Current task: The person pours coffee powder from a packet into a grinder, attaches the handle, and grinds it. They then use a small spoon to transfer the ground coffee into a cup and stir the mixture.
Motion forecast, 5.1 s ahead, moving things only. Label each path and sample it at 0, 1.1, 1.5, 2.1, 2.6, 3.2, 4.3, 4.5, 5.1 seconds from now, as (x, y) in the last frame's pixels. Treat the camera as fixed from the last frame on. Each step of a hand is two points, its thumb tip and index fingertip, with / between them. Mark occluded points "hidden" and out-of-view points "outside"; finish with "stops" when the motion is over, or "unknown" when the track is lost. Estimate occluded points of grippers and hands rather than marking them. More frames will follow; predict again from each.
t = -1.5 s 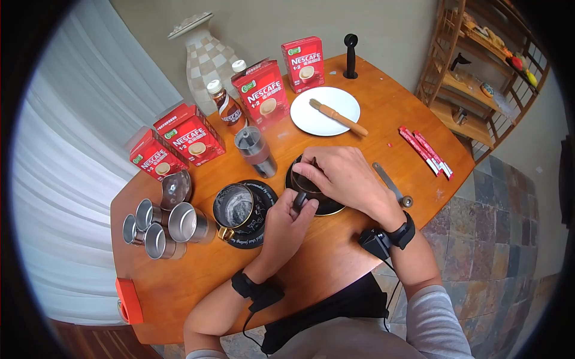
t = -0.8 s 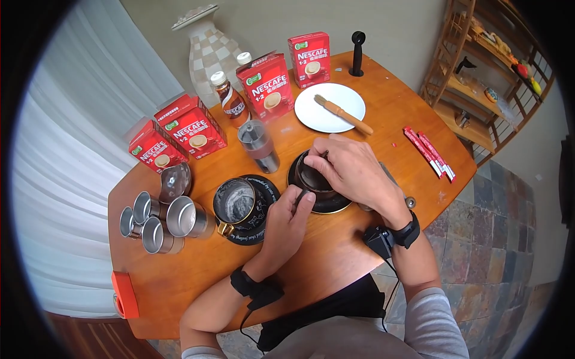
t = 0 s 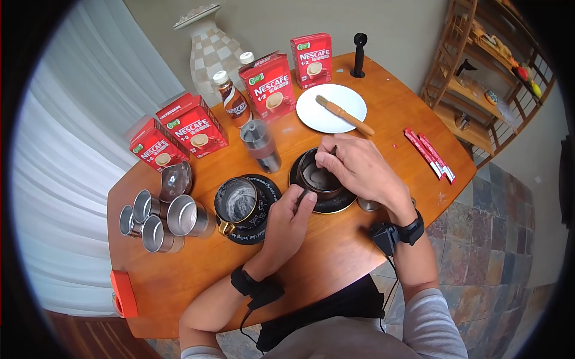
small dark-handled spoon: (325, 164) (327, 162) (329, 161) (321, 160) (323, 159) (329, 153) (328, 175) (335, 169) (338, 170)
right hand: (321, 155)/(328, 159) (322, 149)/(331, 154) (323, 148)/(330, 153) (316, 147)/(320, 150) (312, 149)/(320, 155) (328, 142)/(334, 147) (330, 175)/(330, 170) (332, 172)/(330, 167) (337, 171)/(337, 166)

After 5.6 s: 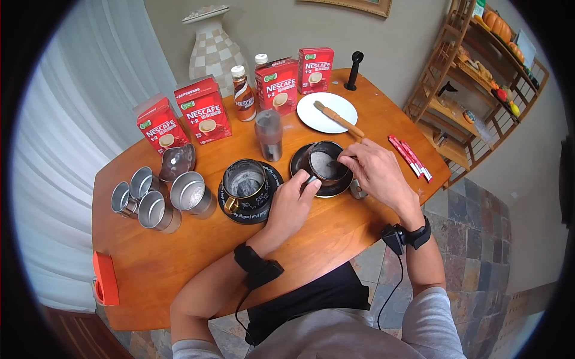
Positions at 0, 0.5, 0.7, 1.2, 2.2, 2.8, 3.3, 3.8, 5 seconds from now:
small dark-handled spoon: (341, 160) (336, 160) (334, 153) (337, 149) (333, 155) (333, 160) (332, 157) (332, 151) (336, 157)
right hand: (344, 160)/(346, 158) (332, 154)/(333, 161) (333, 141)/(330, 152) (348, 133)/(338, 143) (349, 138)/(340, 147) (337, 147)/(330, 157) (336, 146)/(330, 154) (340, 140)/(336, 147) (333, 150)/(332, 156)

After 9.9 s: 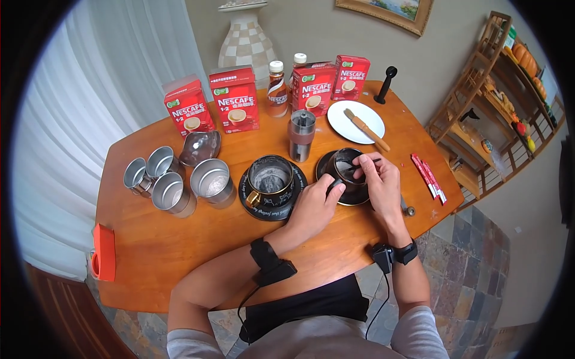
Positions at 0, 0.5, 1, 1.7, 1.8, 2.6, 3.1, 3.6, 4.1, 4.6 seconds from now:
small dark-handled spoon: (358, 166) (357, 172) (328, 134) (361, 158) (358, 160) (360, 168) (365, 170) (370, 173) (351, 173) (351, 173)
left hand: (341, 186)/(332, 190) (343, 189)/(332, 190) (337, 185)/(330, 184) (337, 184)/(329, 190) (337, 183)/(329, 192) (333, 181)/(330, 196) (334, 183)/(331, 196) (334, 183)/(329, 194) (305, 238)/(305, 223) (265, 257)/(260, 271)
right hand: (362, 157)/(355, 163) (360, 164)/(354, 169) (344, 148)/(331, 156) (367, 144)/(364, 158) (361, 146)/(360, 158) (370, 171)/(370, 167) (370, 176)/(370, 171) (390, 165)/(380, 165) (391, 186)/(387, 179) (376, 211)/(394, 184)

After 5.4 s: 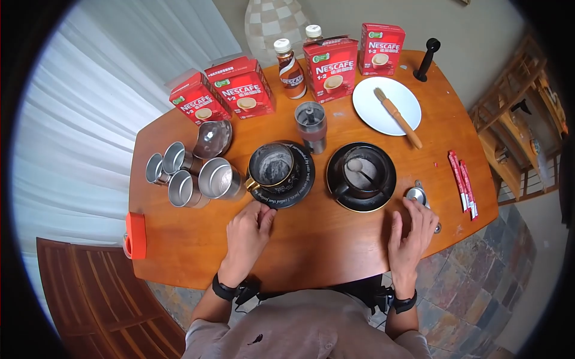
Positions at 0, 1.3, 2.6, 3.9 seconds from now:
steel coffee grinder with brown band: (312, 127) (307, 157) (328, 216) (332, 217)
red coffee stick packet: (469, 188) (469, 188) (469, 188) (455, 170)
left hand: (275, 215)/(266, 216) (300, 169)/(304, 126) (337, 236)/(336, 200) (337, 236)/(338, 199)
right hand: (398, 214)/(407, 199) (404, 214)/(412, 209) (465, 204)/(469, 200) (447, 183)/(452, 176)

